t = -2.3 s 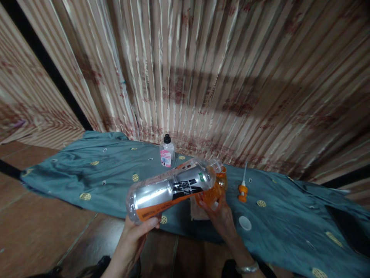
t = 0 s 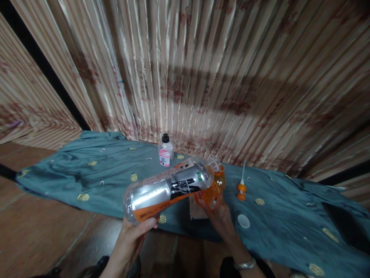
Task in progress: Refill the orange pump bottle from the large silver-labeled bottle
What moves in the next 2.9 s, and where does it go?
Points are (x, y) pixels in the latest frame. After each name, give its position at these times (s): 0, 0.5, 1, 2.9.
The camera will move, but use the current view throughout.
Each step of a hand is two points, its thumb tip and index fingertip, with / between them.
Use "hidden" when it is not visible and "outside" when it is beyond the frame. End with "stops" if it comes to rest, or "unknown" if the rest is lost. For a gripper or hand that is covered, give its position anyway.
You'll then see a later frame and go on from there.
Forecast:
left hand: (158, 214)/(150, 210) (159, 215)/(149, 207) (158, 215)/(150, 205) (159, 216)/(140, 185)

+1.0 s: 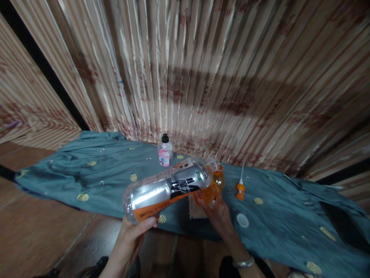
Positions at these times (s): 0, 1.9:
left hand: (158, 214)/(149, 205) (159, 215)/(140, 184)

